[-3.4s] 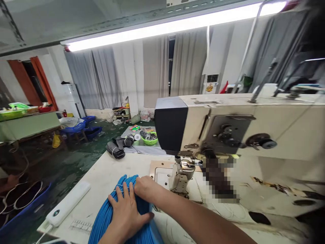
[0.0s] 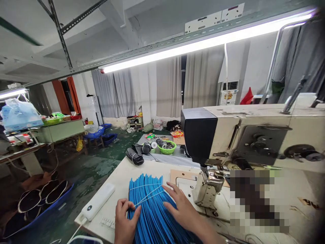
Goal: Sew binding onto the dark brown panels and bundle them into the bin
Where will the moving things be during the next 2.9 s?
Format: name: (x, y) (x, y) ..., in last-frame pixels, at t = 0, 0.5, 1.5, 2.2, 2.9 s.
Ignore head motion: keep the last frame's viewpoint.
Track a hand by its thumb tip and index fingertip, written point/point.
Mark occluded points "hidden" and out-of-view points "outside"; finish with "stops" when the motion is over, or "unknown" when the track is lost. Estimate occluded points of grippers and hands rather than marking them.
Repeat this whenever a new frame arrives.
bundle of blue-edged panels: (151, 210) (151, 206) (152, 207) (153, 201) (156, 203)
white elastic band: (148, 195) (149, 203) (152, 199) (153, 204) (156, 200)
left hand: (138, 206)/(134, 211) (138, 203)/(133, 213) (139, 192)/(141, 186) (138, 196)/(135, 206) (137, 195)/(136, 197)
right hand: (165, 206)/(162, 188) (166, 206)/(164, 204) (163, 195)/(160, 184) (165, 198)/(173, 209) (170, 228)/(178, 195)

